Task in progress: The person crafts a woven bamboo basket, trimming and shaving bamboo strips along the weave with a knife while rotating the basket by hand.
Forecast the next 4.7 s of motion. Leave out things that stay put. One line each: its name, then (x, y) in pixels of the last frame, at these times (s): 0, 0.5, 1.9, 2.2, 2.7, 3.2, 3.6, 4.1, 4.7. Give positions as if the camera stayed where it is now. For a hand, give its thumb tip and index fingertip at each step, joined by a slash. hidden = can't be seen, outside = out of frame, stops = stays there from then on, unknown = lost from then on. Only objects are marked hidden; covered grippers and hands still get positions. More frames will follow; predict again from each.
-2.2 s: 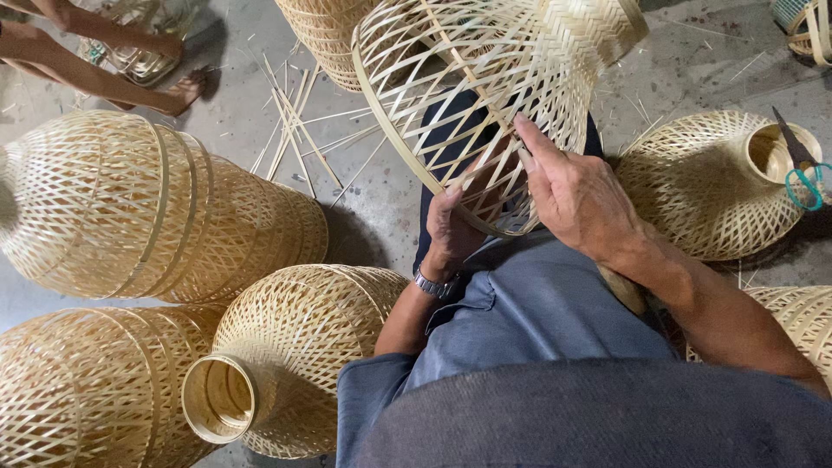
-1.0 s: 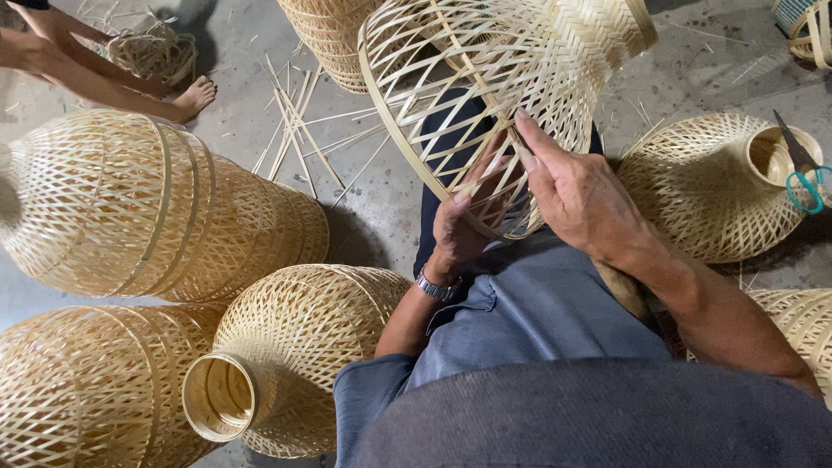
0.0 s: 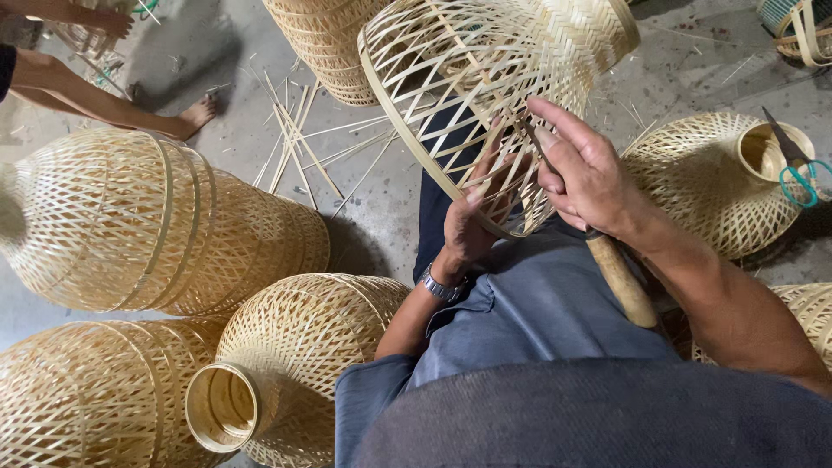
bell-shaped woven bamboo basket: (497, 91) (498, 92) (503, 93) (498, 94) (486, 95) (472, 48) (453, 15) outside outside
wooden-handled knife: (588, 227) (593, 236) (599, 228) (592, 235) (571, 227) (562, 168) (521, 108) (502, 90) (504, 93)
left hand: (479, 197)/(498, 133) (469, 210)/(491, 146) (479, 215)/(498, 151) (479, 216)/(494, 149) (481, 208)/(491, 154) (386, 130)/(437, 91) (359, 62)/(393, 37) (372, 74)/(405, 47) (379, 77)/(407, 46)
right hand: (548, 141)/(530, 105) (542, 152)/(541, 98) (553, 141)/(537, 94) (538, 158)/(523, 108) (517, 151)/(503, 115) (502, 108)/(477, 73) (470, 68)/(458, 24) (450, 51)/(446, 2) (452, 48)/(444, 13)

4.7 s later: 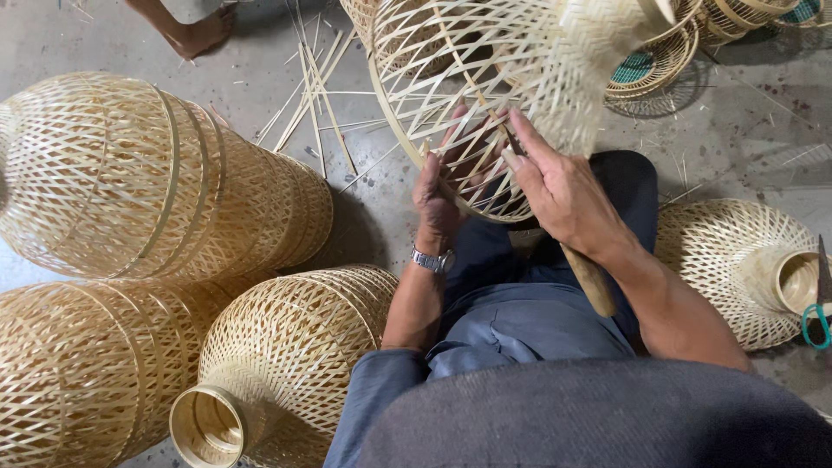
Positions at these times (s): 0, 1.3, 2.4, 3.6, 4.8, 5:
bell-shaped woven bamboo basket: (514, 78) (495, 82) (504, 107) (514, 100) (536, 124) (541, 124)
wooden-handled knife: (558, 227) (552, 225) (582, 217) (671, 205) (701, 122) (704, 117)
left hand: (428, 154)/(464, 110) (439, 161)/(460, 122) (452, 165)/(473, 123) (405, 133)/(443, 90) (380, 101)/(451, 85) (382, 102)/(457, 85)
right hand: (517, 161)/(520, 112) (513, 154)/(513, 110) (526, 178)/(523, 127) (634, 126)/(632, 96) (654, 72)/(694, 52) (662, 81)/(700, 43)

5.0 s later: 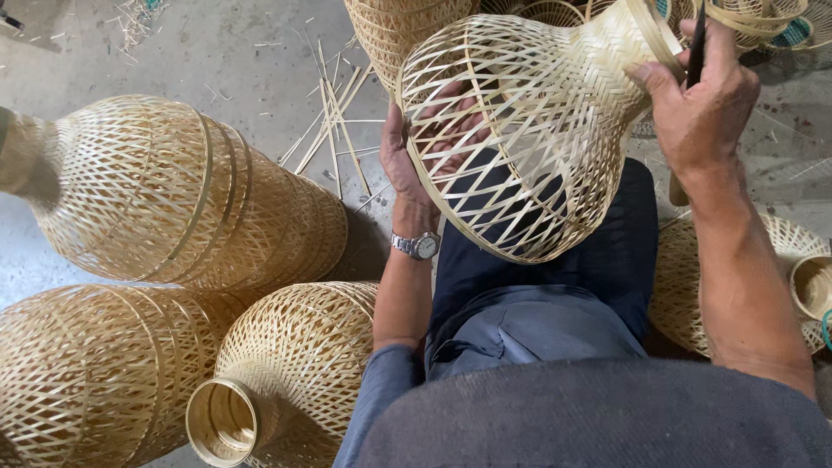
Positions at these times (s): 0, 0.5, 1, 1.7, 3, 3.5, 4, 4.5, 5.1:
bell-shaped woven bamboo basket: (536, 120) (549, 104) (550, 91) (523, 68) (483, 59) (556, 55) (577, 53) (571, 48) (563, 41)
wooden-handled knife: (688, 107) (702, 99) (700, 110) (566, 229) (608, 176) (580, 194) (625, 170) (640, 179) (620, 189)
left hand: (389, 105)/(456, 87) (411, 141)/(453, 109) (436, 136)/(464, 106) (435, 143)/(456, 94) (414, 137)/(425, 91) (430, 104)/(448, 60) (411, 28)/(434, 11) unknown
right hand: (646, 76)/(678, 40) (663, 63)/(707, 28) (689, 48)/(712, 32) (529, 173)/(534, 118) (588, 112)/(599, 64) (542, 120)/(545, 61) (611, 75)/(611, 9) (629, 93)/(645, 31) (603, 107)/(607, 39)

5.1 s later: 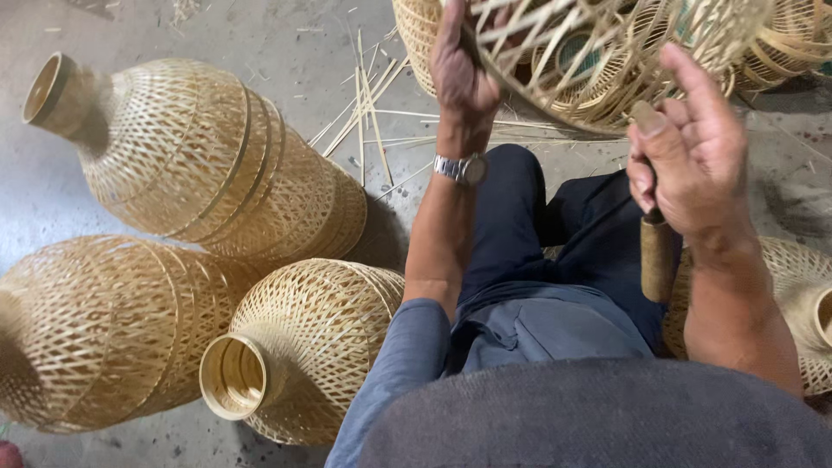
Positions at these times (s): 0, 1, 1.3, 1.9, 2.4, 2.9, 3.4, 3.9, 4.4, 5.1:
bell-shaped woven bamboo basket: (611, 45) (532, 33) (520, 31) (513, 45) (498, 49) (488, 46) (485, 48) (501, 47) (516, 47) (520, 66)
wooden-handled knife: (654, 195) (610, 208) (607, 207) (598, 209) (604, 218) (603, 227) (590, 222) (648, 213) (632, 228) (677, 226)
left hand: (447, 6)/outside (504, 122)/(503, 66) (509, 127)/(511, 74) (483, 132)/(485, 90) (490, 150)/(489, 112) (498, 151)/(513, 119) (505, 157)/(518, 131) (519, 161)/(526, 141) (519, 155)/(515, 122) (451, 131)/(450, 82)
right hand: (647, 111)/(659, 44) (594, 118)/(615, 55) (585, 120)/(605, 59) (567, 133)/(585, 68) (563, 139)/(570, 88) (563, 147)/(560, 102) (558, 141)/(561, 101) (587, 141)/(574, 113) (587, 158)/(585, 117) (661, 159)/(664, 166)

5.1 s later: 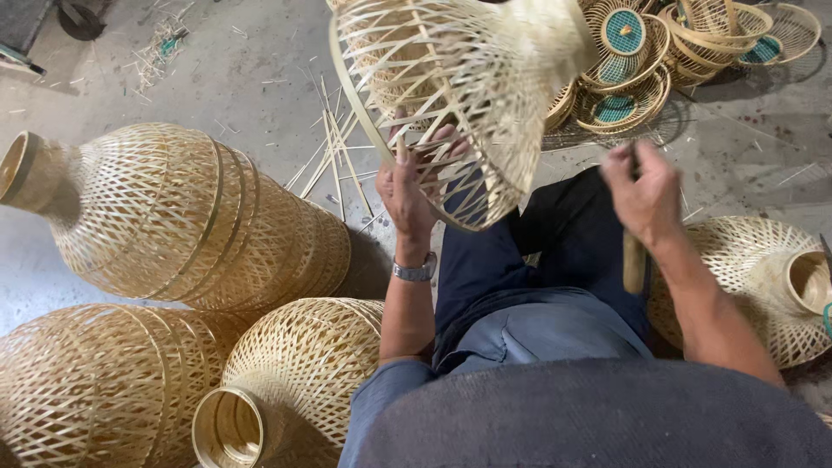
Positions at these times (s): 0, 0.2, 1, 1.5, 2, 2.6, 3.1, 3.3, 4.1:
bell-shaped woven bamboo basket: (462, 88) (497, 113) (531, 117) (548, 109) (549, 110) (469, 78) (440, 77) (436, 78) (426, 91)
wooden-handled knife: (634, 214) (659, 149) (675, 162) (696, 157) (700, 158) (575, 220) (570, 233) (570, 234) (553, 239)
left hand: (408, 153)/(402, 109) (400, 147)/(408, 111) (421, 138)/(429, 130) (424, 147)/(442, 129) (466, 158)/(481, 146) (480, 180)/(485, 163) (489, 191)/(483, 177) (489, 191)/(484, 178) (498, 207)/(491, 174)
right hand: (608, 155)/(612, 161) (626, 99)/(645, 69) (635, 108)/(643, 108) (666, 99)/(672, 99) (676, 87)/(681, 91) (549, 175)/(535, 133) (540, 173)/(525, 139) (538, 173)/(522, 141) (525, 176)/(512, 148)

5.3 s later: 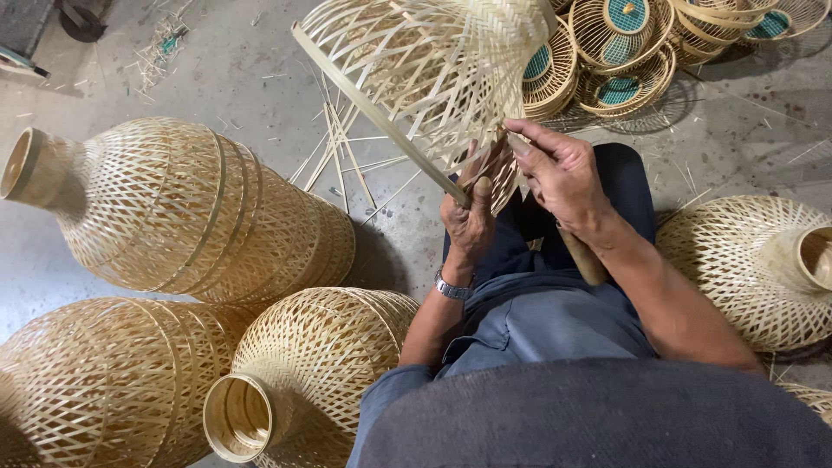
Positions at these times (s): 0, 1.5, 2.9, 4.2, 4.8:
bell-shaped woven bamboo basket: (435, 78) (479, 86) (564, 98) (522, 89) (528, 92)
wooden-handled knife: (554, 214) (608, 171) (570, 143) (604, 247) (640, 165)
left hand: (488, 180)/(484, 150) (433, 168)/(443, 129) (497, 189)/(511, 180) (419, 160)/(440, 122) (427, 158)/(452, 124)
right hand: (512, 145)/(502, 121) (528, 136)/(526, 127) (487, 158)/(508, 161) (610, 174)/(567, 164) (525, 173)/(490, 137)

